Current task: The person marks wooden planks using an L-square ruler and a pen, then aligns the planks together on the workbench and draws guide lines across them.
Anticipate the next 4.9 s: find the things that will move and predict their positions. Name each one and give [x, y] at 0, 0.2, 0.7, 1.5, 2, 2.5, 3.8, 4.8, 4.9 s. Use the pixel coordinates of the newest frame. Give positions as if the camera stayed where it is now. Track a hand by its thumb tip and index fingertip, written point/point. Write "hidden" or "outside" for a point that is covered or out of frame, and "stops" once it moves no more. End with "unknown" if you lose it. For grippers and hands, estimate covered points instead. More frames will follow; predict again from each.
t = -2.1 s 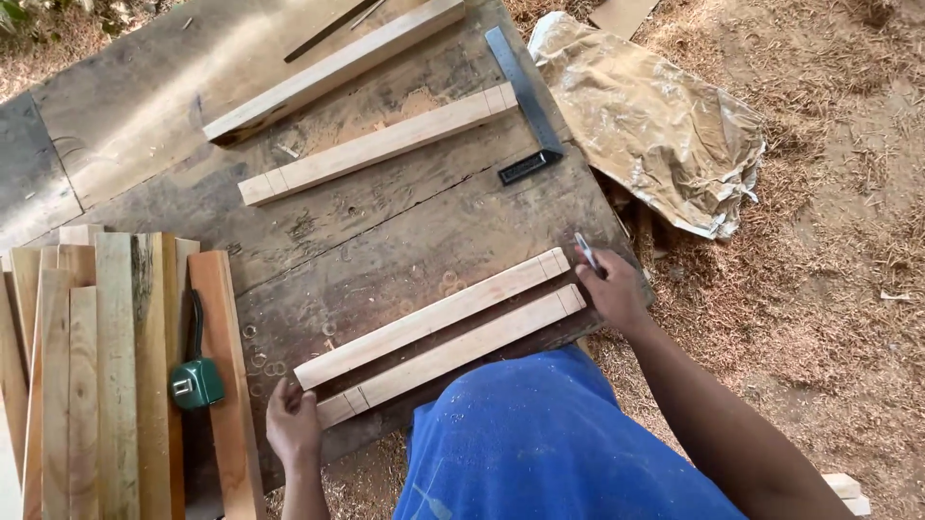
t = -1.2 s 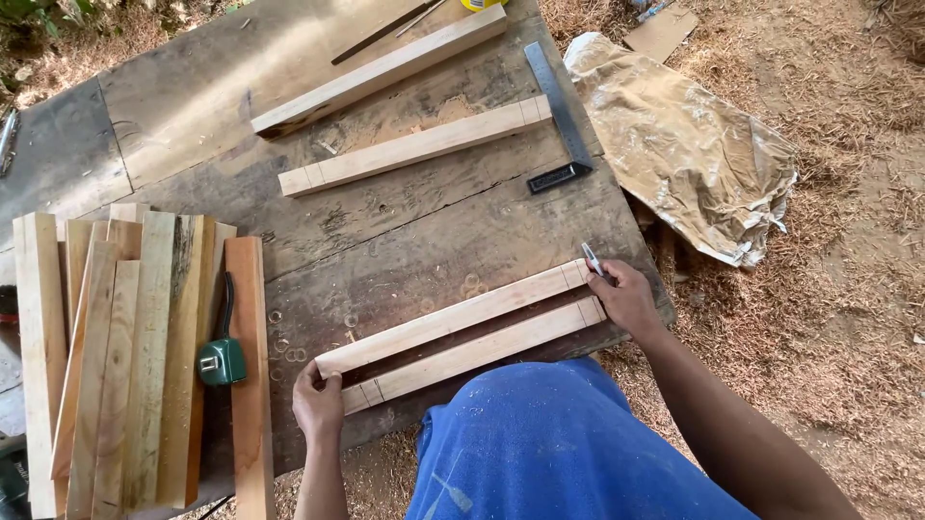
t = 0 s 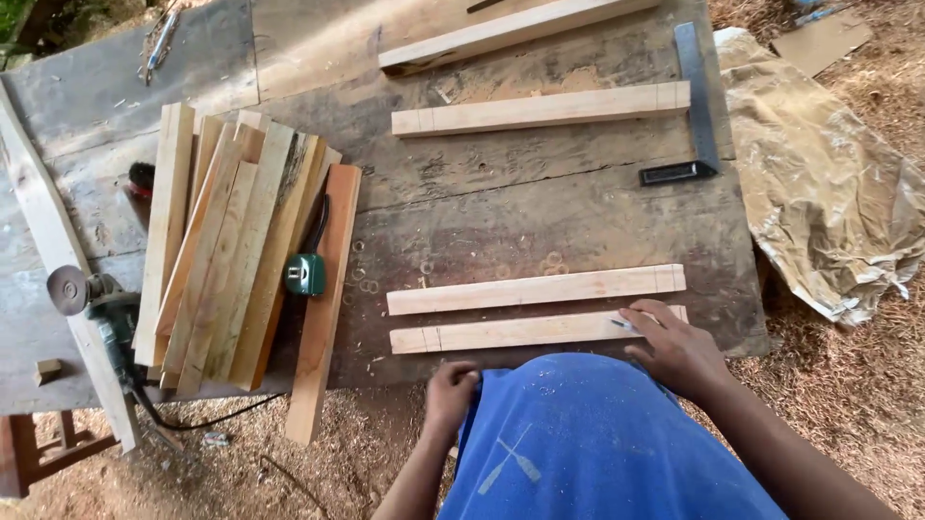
silver and black pen: [624, 324] [601, 315] [550, 335] [739, 341] [725, 305] [687, 271] [746, 302] [680, 280] [679, 282]
pale wooden plank with pen lines: [535, 331] [530, 332] [366, 293] [529, 343] [541, 342] [541, 342] [541, 342] [531, 337] [530, 337]
pinkish pale wooden plank: [536, 290] [536, 290] [536, 290] [536, 290] [536, 290] [529, 297] [555, 302] [523, 305] [523, 305]
left hand: [475, 374]/[475, 366] [488, 369]/[482, 358] [411, 325]/[352, 281] [553, 363]/[563, 321] [546, 347]/[549, 309] [386, 318]/[380, 297] [549, 323]/[553, 279] [394, 325]/[380, 306] [394, 327]/[379, 306]
right hand: [629, 351]/[629, 309] [614, 342]/[610, 295] [549, 334]/[542, 293] [723, 341]/[722, 338] [709, 306]/[713, 294] [674, 286]/[682, 265] [730, 311]/[728, 303] [666, 290]/[685, 295] [666, 292]/[686, 302]

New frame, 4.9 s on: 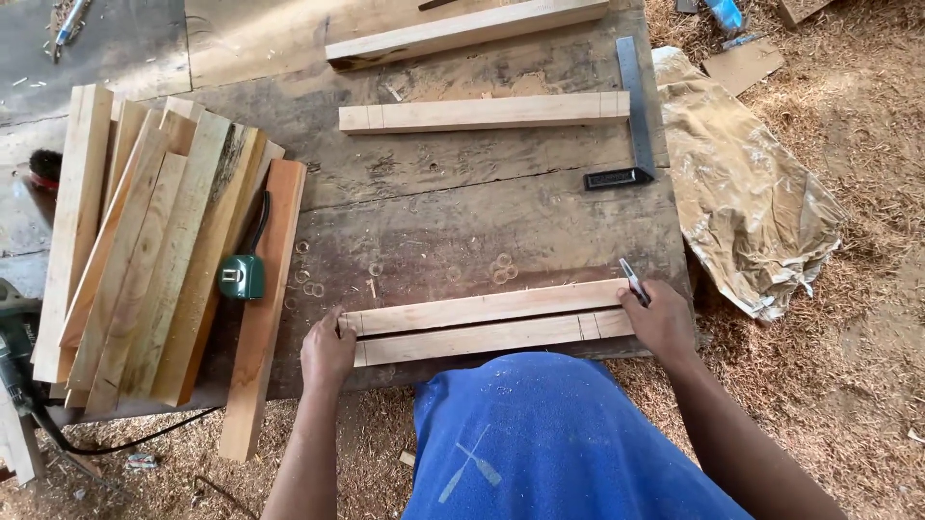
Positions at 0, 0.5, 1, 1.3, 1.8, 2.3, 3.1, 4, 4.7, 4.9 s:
silver and black pen: [634, 282] [638, 287] [641, 286] [642, 283] [635, 284] [639, 284] [646, 279] [671, 284] [675, 293] [683, 289]
pale wooden plank with pen lines: [493, 338] [496, 339] [491, 343] [489, 340] [484, 340] [482, 344] [476, 345] [531, 338] stops
pinkish pale wooden plank: [486, 306] [490, 314] [488, 316] [487, 312] [483, 313] [479, 317] [473, 318] [519, 313] stops
pale wooden plank with pen lines: [484, 111] [484, 111] [484, 111] [484, 111] [484, 111] [484, 111] [484, 111] [478, 125] [456, 199] [469, 192]
left hand: [352, 329]/[335, 306] [337, 336]/[334, 310] [337, 338]/[334, 321] [343, 338]/[335, 321] [343, 337]/[333, 320] [341, 336]/[335, 326] [340, 339]/[331, 326] [483, 130]/[494, 108] [431, 227]/[435, 230] [460, 202]/[464, 172]
right hand: [623, 291]/[640, 301] [623, 295]/[642, 313] [625, 298]/[640, 296] [624, 295]/[639, 294] [618, 297]/[634, 295] [622, 299]/[635, 302] [633, 291]/[637, 291] [646, 284]/[639, 284] [653, 289]/[646, 289] [658, 288]/[653, 288]

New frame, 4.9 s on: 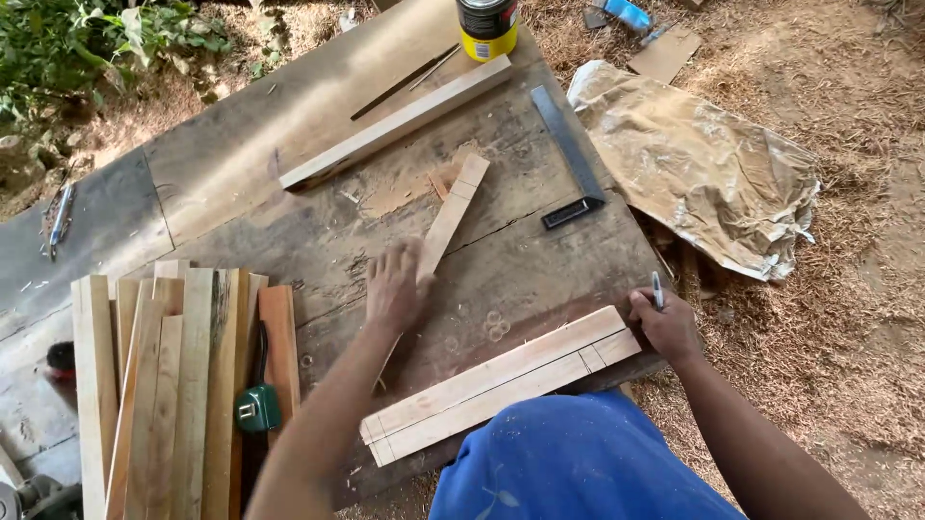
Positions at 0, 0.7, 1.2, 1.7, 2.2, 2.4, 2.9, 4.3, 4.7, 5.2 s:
silver and black pen: [658, 290] [650, 289] [652, 286] [653, 284] [653, 285] [650, 284] [655, 285] [639, 325] [629, 324] [631, 322]
pale wooden plank with pen lines: [509, 396] [509, 396] [509, 396] [509, 396] [509, 396] [509, 396] [509, 396] [482, 427] [468, 424] [466, 424]
pinkish pale wooden plank: [494, 373] [494, 373] [494, 373] [494, 373] [494, 373] [494, 373] [494, 373] [494, 373] [480, 378] [475, 382]
pale wooden plank with pen lines: [425, 267] [472, 334] [473, 330] [473, 331] [471, 328] [471, 327] [473, 327] stops
left hand: [421, 278]/[416, 250] [477, 349]/[474, 314] [473, 352]/[464, 310] [466, 356]/[456, 323] [462, 353]/[454, 319] [462, 352]/[453, 318] [464, 352]/[456, 318] [354, 457]/[344, 444] [364, 459]/[350, 449] [356, 465]/[350, 458]
right hand: [633, 297]/[630, 298] [630, 294]/[626, 295] [628, 292]/[624, 291] [631, 292]/[627, 290] [629, 294]/[625, 292] [628, 293]/[625, 291] [631, 294]/[626, 292] [628, 341]/[631, 329] [614, 337]/[620, 325] [620, 341]/[626, 328]

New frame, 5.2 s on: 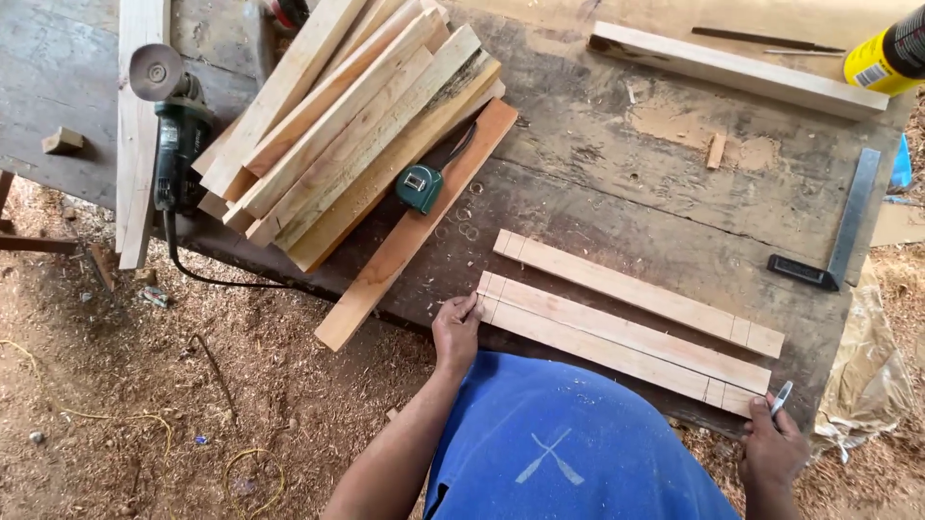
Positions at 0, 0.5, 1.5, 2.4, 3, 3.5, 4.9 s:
silver and black pen: [781, 399] [789, 412] [794, 435] [785, 430] stops
pale wooden plank with pen lines: [616, 357] [614, 357] [656, 380] stops
pinkish pale wooden plank: [623, 331] [619, 333] [657, 353] stops
left hand: [483, 305]/[477, 295] [485, 309]/[481, 295] [614, 299]/[627, 277] [614, 296]/[622, 273] [612, 294]/[617, 271] stops
right hand: [758, 404]/[764, 398] [766, 416]/[766, 411] [777, 425]/[765, 415] [769, 422]/[755, 410] stops

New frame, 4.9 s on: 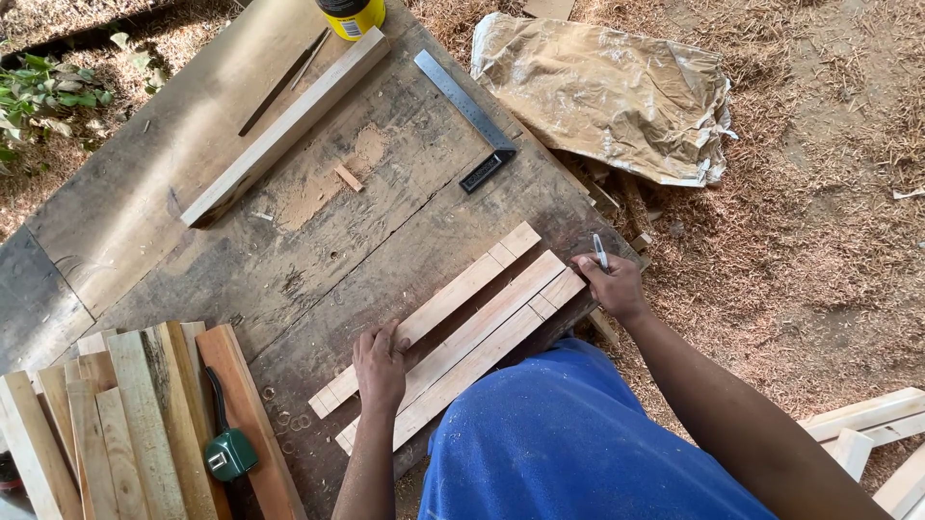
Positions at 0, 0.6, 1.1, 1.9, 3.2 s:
pale wooden plank with pen lines: [428, 318] [428, 318] [428, 318] [424, 321] [358, 245]
left hand: [408, 340]/[394, 322] [407, 340]/[393, 324] [409, 341]/[394, 324] [418, 344]/[394, 317] [361, 264]/[346, 241]

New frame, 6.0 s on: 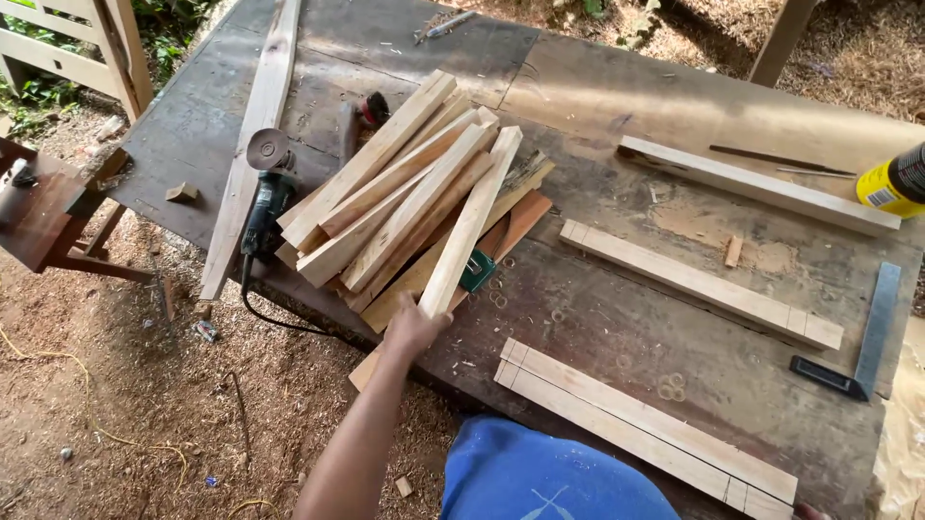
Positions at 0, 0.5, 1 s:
greenish pale wooden plank: [473, 220] [609, 273] [690, 403]
left hand: [443, 319]/[416, 303] [487, 357]/[478, 322] [570, 357]/[587, 336]

